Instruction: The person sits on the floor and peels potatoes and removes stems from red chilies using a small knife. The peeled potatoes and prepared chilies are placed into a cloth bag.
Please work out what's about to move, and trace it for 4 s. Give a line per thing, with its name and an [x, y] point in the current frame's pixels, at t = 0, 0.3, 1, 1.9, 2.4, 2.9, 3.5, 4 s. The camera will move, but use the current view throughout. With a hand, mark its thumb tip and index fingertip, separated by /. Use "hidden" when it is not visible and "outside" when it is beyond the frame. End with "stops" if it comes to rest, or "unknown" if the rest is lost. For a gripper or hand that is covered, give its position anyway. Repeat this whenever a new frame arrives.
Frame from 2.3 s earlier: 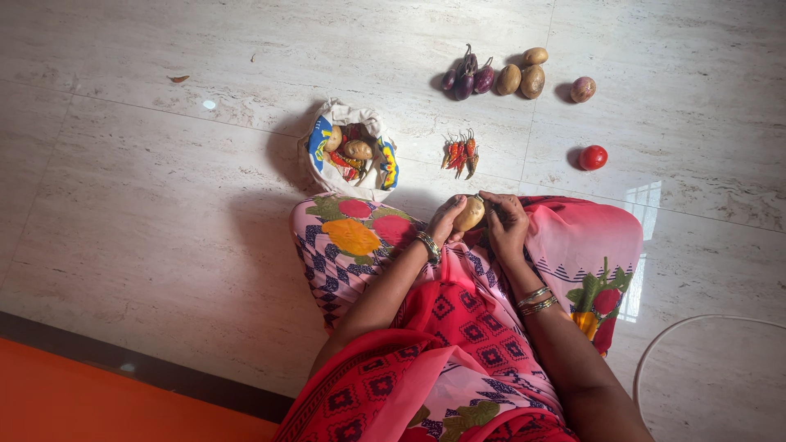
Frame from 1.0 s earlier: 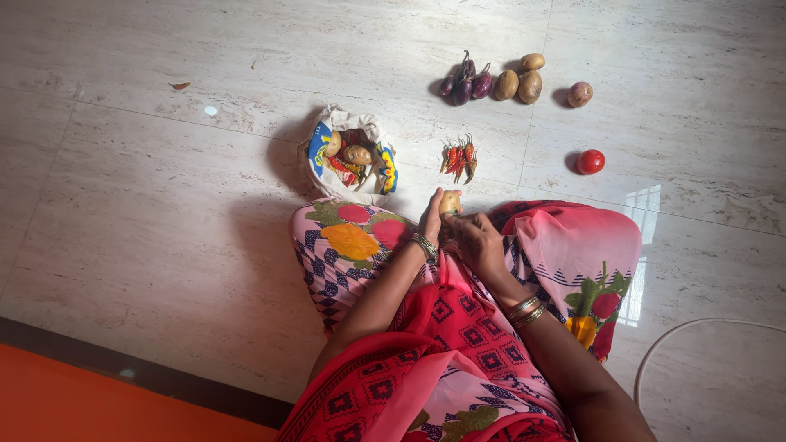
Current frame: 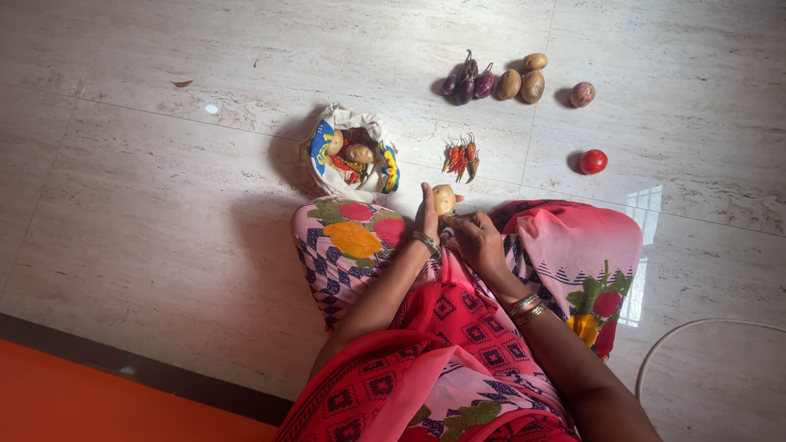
light brown potato: [443, 200] [449, 198] [465, 224] [461, 214] [445, 202] [465, 220] [449, 205] [454, 212]
small dark scraping tool: [450, 228] [456, 222] [484, 221] [482, 215] [450, 228] [488, 216] [452, 226] [479, 216]
left hand: [422, 184]/[448, 187] [427, 182]/[450, 190] [464, 200]/[471, 208] [450, 189]/[464, 201] [436, 181]/[449, 195] [467, 199]/[475, 212] [439, 187]/[458, 200] [441, 187]/[466, 206]
right hand: [454, 229]/[446, 217] [464, 224]/[458, 212] [480, 217]/[471, 207] [479, 214]/[474, 201] [451, 234]/[450, 221] [479, 211]/[481, 205] [451, 238]/[449, 221] [472, 216]/[471, 203]

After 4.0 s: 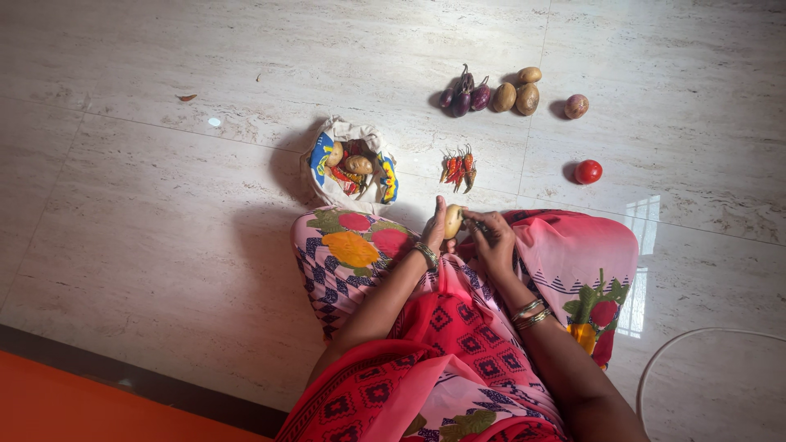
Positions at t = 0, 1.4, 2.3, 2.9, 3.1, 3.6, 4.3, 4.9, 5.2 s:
light brown potato: [452, 221] [438, 211] [443, 212] [457, 226] [460, 228] [442, 212] [462, 228] [455, 226] [456, 223]
small dark scraping tool: [475, 225] [444, 233] [450, 230] [479, 224] [483, 223] [452, 230] [482, 226] [474, 229] [475, 225]
left hand: [438, 197]/[463, 215] [418, 196]/[452, 206] [423, 196]/[448, 202] [450, 208]/[462, 215] [451, 208]/[464, 217] [429, 200]/[447, 209] [462, 210]/[466, 220] [453, 205]/[464, 222] [447, 203]/[461, 218]
right hand: [469, 225]/[467, 212] [447, 247]/[443, 224] [455, 236]/[450, 219] [477, 221]/[472, 209] [483, 222]/[473, 209] [454, 236]/[448, 222] [479, 227]/[471, 206] stops

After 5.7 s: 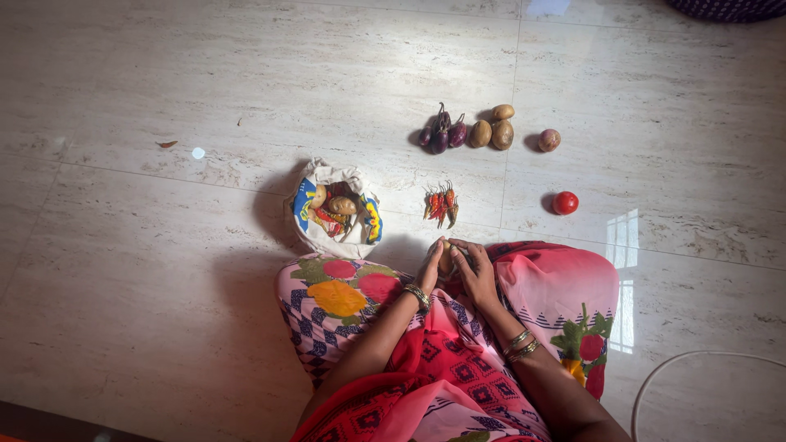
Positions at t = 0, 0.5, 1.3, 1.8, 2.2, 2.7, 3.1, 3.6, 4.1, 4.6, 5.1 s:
light brown potato: [446, 260] [481, 163] [469, 113] [477, 115] stops
small dark scraping tool: [463, 254] [494, 167] [480, 199] [472, 218] [446, 250] [443, 250] [448, 244] [444, 246] [434, 255] [439, 252] [449, 255]
yellow-orange chili: hidden hidden hidden hidden hidden hidden hidden [425, 248] [436, 239] [443, 241] [447, 240]
left hand: [437, 241]/[444, 236] [435, 233]/[445, 230] [433, 231]/[447, 234] [443, 235]/[456, 237] [385, 213]/[376, 209] [329, 205]/[327, 204] [327, 212]/[326, 210] [423, 237]/[425, 236] [433, 242]/[430, 228] [439, 252]/[440, 234] [446, 258]/[446, 240]
right hand: [454, 254]/[454, 241] [472, 175]/[493, 157] [473, 119]/[468, 112] [476, 211]/[473, 213] [453, 250]/[449, 239] [452, 256]/[446, 244] [455, 252]/[449, 241] [454, 253]/[453, 241] [446, 259]/[440, 249] [448, 260]/[443, 246] [456, 259]/[454, 242]

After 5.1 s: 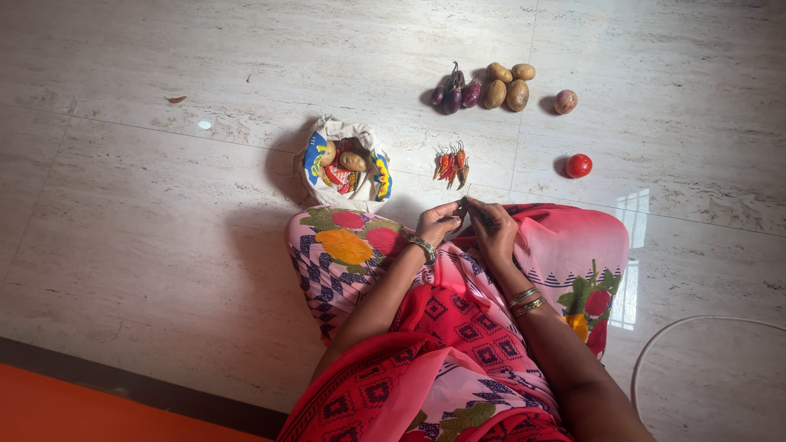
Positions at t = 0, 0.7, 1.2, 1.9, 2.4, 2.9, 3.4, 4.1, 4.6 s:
small dark scraping tool: [465, 211] [468, 212] [458, 214] [468, 207] [462, 211] [458, 212] [460, 216] [455, 220] [448, 235]
yellow-orange chili: [461, 202] [465, 201] [457, 199] [462, 204] [462, 200] [459, 202] [460, 202] [451, 194] [445, 163]
left hand: [460, 220]/[460, 203] [459, 219]/[463, 204] [452, 212]/[453, 195] [454, 208]/[458, 198] [453, 211]/[457, 198] [452, 217]/[458, 204] [454, 218]/[456, 203] [450, 208]/[454, 199] [462, 179]/[460, 168]
right hand: [472, 216]/[471, 198] [470, 216]/[470, 201] [463, 220]/[461, 206] [471, 212]/[469, 200] [463, 218]/[462, 204] [459, 216]/[459, 204] [464, 216]/[464, 205] [457, 226]/[452, 216] [450, 236]/[448, 229]

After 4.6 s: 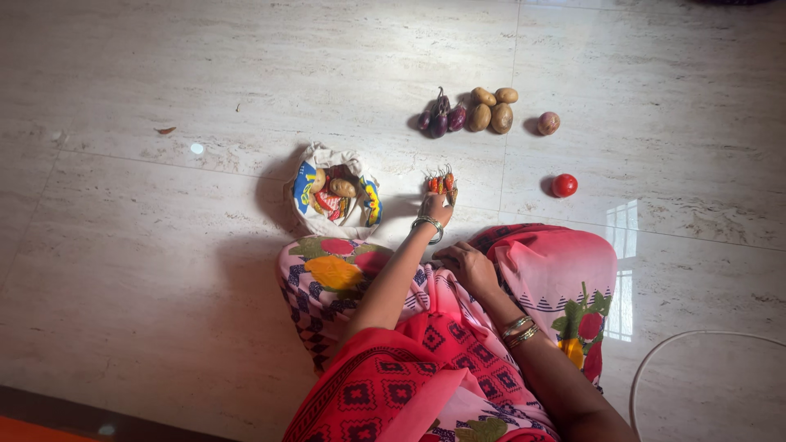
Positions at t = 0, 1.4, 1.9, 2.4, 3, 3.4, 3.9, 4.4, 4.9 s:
small dark scraping tool: [438, 262] [437, 261] [439, 262] [438, 263] [444, 242] [460, 229] [445, 238] [465, 232] [445, 239]
red chili: hidden hidden hidden hidden [402, 164] [449, 232] [440, 217] [453, 227] [443, 218]
left hand: [451, 204]/[449, 194] [327, 195]/[327, 196] [325, 201]/[322, 199] [325, 191]/[322, 192] [392, 169]/[388, 149] [446, 229]/[448, 218] [438, 225]/[437, 211] [448, 234]/[449, 224] [440, 225]/[440, 213]
right hand: [441, 262]/[439, 255] [439, 260]/[438, 255] [440, 262]/[438, 257] [440, 260]/[436, 253] [448, 246]/[447, 238] [462, 233]/[461, 221] [447, 243]/[442, 233] [463, 230]/[465, 222] [449, 243]/[447, 233]

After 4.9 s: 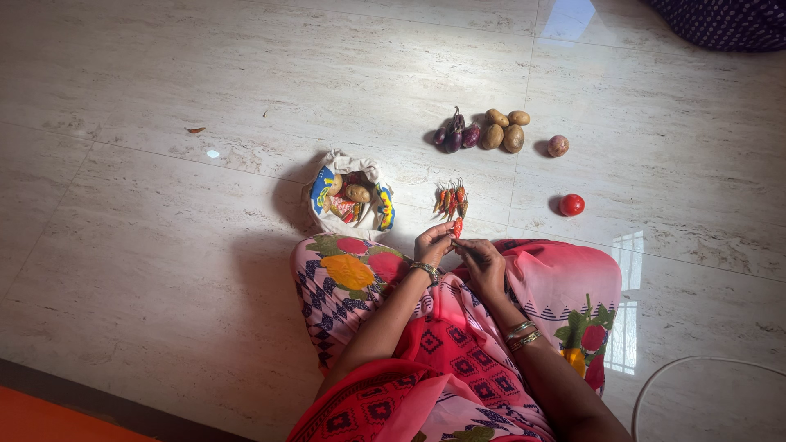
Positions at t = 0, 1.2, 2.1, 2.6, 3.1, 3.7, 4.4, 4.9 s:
small dark scraping tool: [459, 247] [463, 252] [475, 243] [479, 242] [468, 250] [463, 252] [462, 261] [457, 254]
red chili: [457, 228] [457, 232] [466, 236] [470, 241] [462, 237] [458, 230] [463, 207] [463, 207]
left hand: [454, 236]/[454, 223] [450, 236]/[449, 231] [462, 251]/[463, 239] [466, 252]/[469, 240] [455, 241]/[453, 234] [455, 239]/[458, 231] [440, 198]/[443, 195] [364, 194]/[365, 183]
right hand: [464, 251]/[462, 241] [461, 252]/[460, 243] [474, 243]/[474, 235] [479, 240]/[478, 232] [465, 249]/[465, 243] [461, 256]/[461, 248] stops

